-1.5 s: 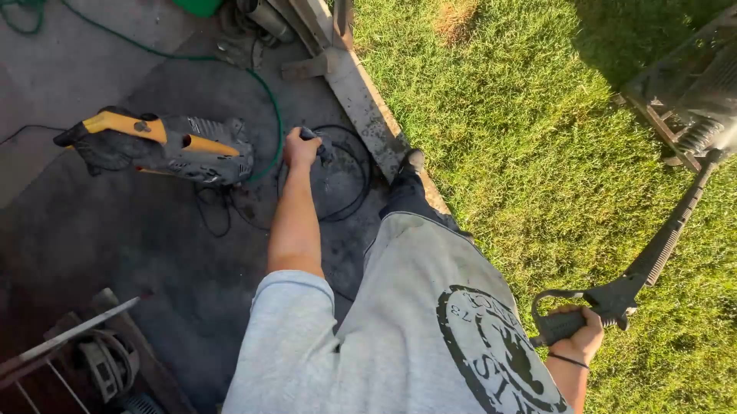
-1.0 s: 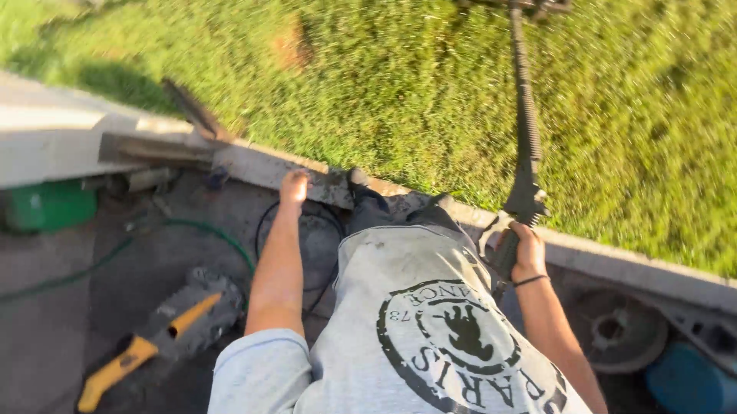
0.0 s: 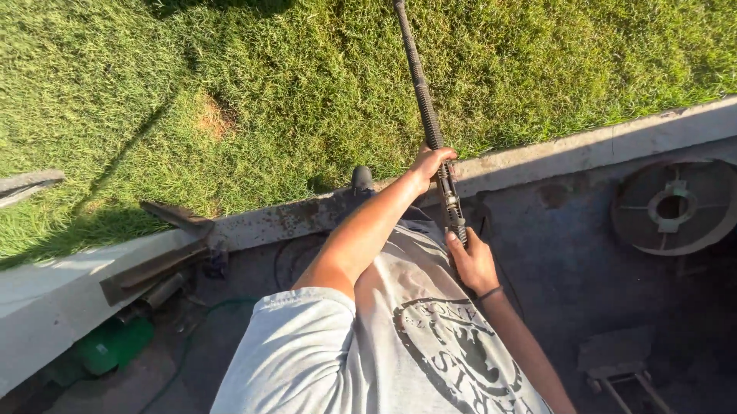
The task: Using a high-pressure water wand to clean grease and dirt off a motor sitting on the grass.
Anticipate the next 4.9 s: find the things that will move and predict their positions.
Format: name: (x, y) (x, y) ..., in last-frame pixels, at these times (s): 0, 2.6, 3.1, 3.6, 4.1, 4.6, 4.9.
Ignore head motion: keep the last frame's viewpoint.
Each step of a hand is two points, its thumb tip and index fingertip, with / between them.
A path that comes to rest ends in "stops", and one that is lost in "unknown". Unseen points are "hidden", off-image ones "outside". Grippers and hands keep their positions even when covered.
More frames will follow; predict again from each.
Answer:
black pressure washer wand: (435, 144) (419, 89) (413, 86) (400, 58) (399, 63) (404, 54) (390, 56)
left hand: (452, 154)/(439, 145) (427, 41)/(423, 46) (420, 52)/(417, 56) (404, 36)/(401, 41) (393, 33)/(393, 41) (399, 23)/(401, 28) (385, 20)/(387, 30)
right hand: (447, 234)/(453, 245) (450, 233)/(454, 227) (444, 207)/(449, 199) (424, 153)/(431, 165) (421, 148)/(429, 162) (427, 161)/(432, 174) (414, 154)/(425, 166)

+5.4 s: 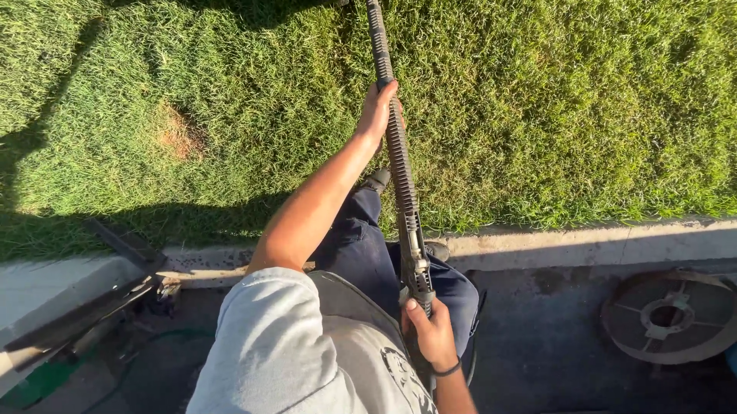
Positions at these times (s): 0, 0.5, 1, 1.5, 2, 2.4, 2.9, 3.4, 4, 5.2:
black pressure washer wand: (397, 144) (409, 150) (405, 130) (411, 159) (406, 159) (425, 179) (438, 176) (438, 181) (431, 123) outside
left hand: (396, 85)/(397, 89) (410, 96)/(406, 94) (405, 66)/(399, 65) (412, 103)/(407, 105) (406, 107)/(402, 102) (427, 127)/(426, 119) (443, 119)/(441, 116) (449, 122)/(442, 114) (442, 36)/(442, 44) (310, 196)/(310, 185)
right hand: (409, 299)/(407, 323) (426, 301)/(408, 308) (422, 276)/(405, 285) (431, 306)/(413, 314) (425, 313)/(409, 323) (437, 347)/(423, 358) (457, 355)/(446, 354) (451, 359)/(442, 378) (439, 319)/(451, 338) (554, 112)/(558, 144)

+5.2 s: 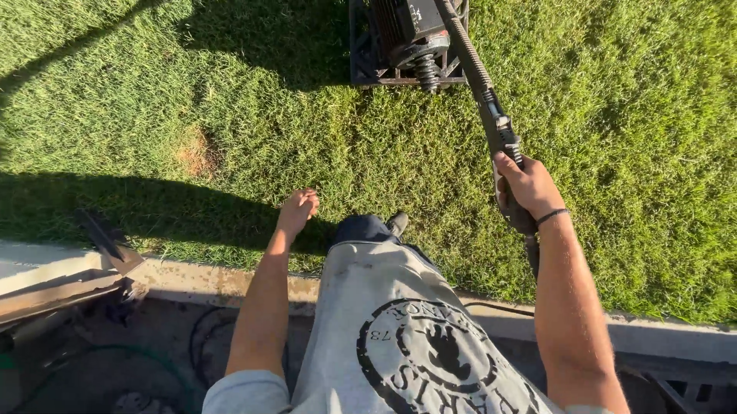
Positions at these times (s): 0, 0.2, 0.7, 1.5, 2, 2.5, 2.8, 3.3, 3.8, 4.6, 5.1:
black pressure washer wand: (478, 80) (480, 92) (389, 108) (256, 33) outside outside outside outside outside outside outside
black pressure hose: (198, 339) (198, 339) (396, 284) (212, 201) (49, 71) outside outside outside outside outside outside
left hand: (315, 203)/(316, 197) (302, 220)/(301, 217) (216, 194)/(219, 193) outside outside outside outside outside outside outside outside
right hand: (494, 161)/(498, 185) (495, 167)/(498, 189) (402, 196)/(402, 222) (199, 121)/(185, 151) (2, 10)/outside outside outside outside outside outside outside

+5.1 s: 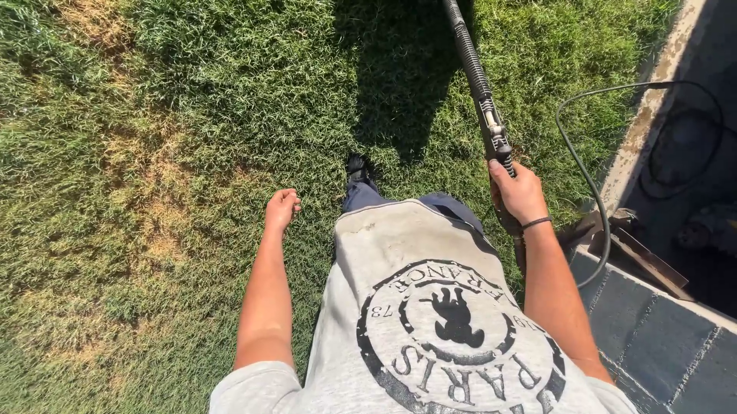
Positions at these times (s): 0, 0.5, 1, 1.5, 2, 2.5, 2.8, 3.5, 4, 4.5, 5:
black pressure washer wand: (478, 78) (511, 101) (524, 107) (549, 109) (605, 114) (644, 128) (634, 126) (600, 108) (603, 112) (610, 134) (686, 111)
black pressure hose: (570, 144) (565, 152) (570, 152) (580, 153) (635, 187) (679, 200) (674, 190) (661, 184) (659, 189) (645, 188) (731, 186)
left hand: (295, 194)/(295, 193) (297, 189)/(298, 187) (302, 178)/(302, 177) (309, 180)/(309, 178) (356, 193)/(353, 190) (415, 225)/(408, 221) (412, 222)/(405, 218) (386, 240)/(380, 235) (383, 240)/(376, 236) (396, 229)/(391, 227) (489, 185)/(479, 180)
right hand: (489, 165)/(491, 186) (523, 186)/(514, 204) (535, 189)/(522, 209) (556, 189)/(541, 208) (609, 190)/(594, 206) (654, 192)/(639, 208) (641, 187)/(628, 204) (608, 165)/(598, 184) (610, 168)/(598, 187) (612, 202)/(602, 221) (691, 184)/(686, 203)

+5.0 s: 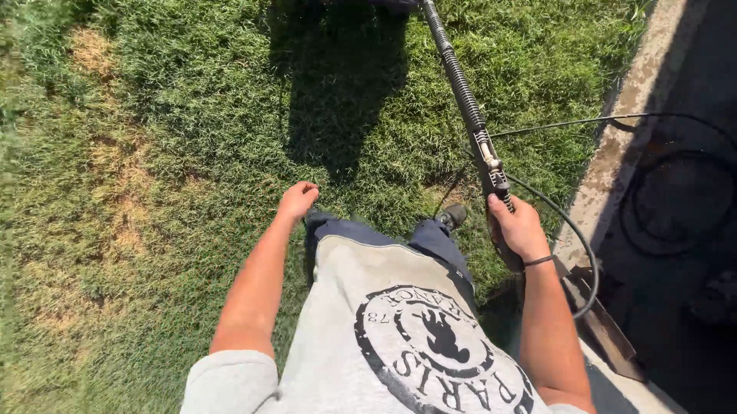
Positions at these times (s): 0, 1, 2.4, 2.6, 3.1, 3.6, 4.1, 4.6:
black pressure washer wand: (469, 109) outside outside outside outside outside outside outside
black pressure hose: (553, 201) outside outside outside outside stops
left hand: (319, 190)/(318, 186) outside outside outside outside outside outside outside
right hand: (489, 193)/(491, 216) outside outside outside outside outside outside outside

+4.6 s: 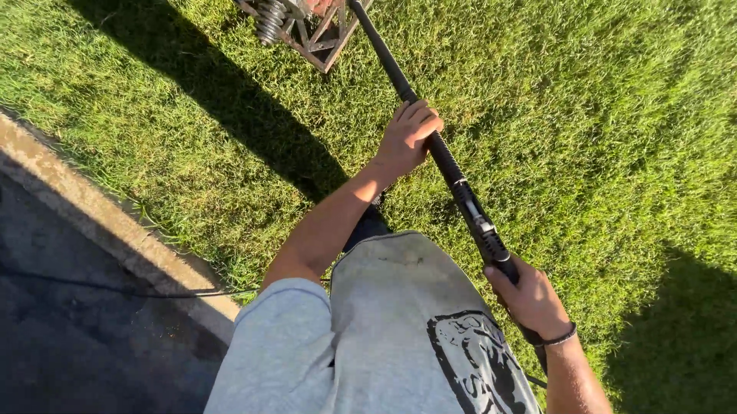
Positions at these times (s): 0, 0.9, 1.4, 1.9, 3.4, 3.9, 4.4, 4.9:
black pressure washer wand: (438, 149) (439, 137) (415, 175) (415, 191) (417, 198) (423, 185) (428, 162) (427, 119)
left hand: (431, 143)/(439, 133) (425, 124)/(435, 117) (403, 168)/(412, 157) (402, 185)/(414, 175) (404, 186)/(417, 182) (409, 171)/(424, 167) (417, 149)/(429, 143) (417, 112)/(428, 94)
right hand: (483, 276)/(493, 285) (474, 252)/(486, 259) (451, 274)/(465, 278) (453, 296)/(466, 301) (456, 303)/(469, 306) (459, 297)/(468, 296) (464, 274)/(474, 280) (466, 225)/(482, 222)

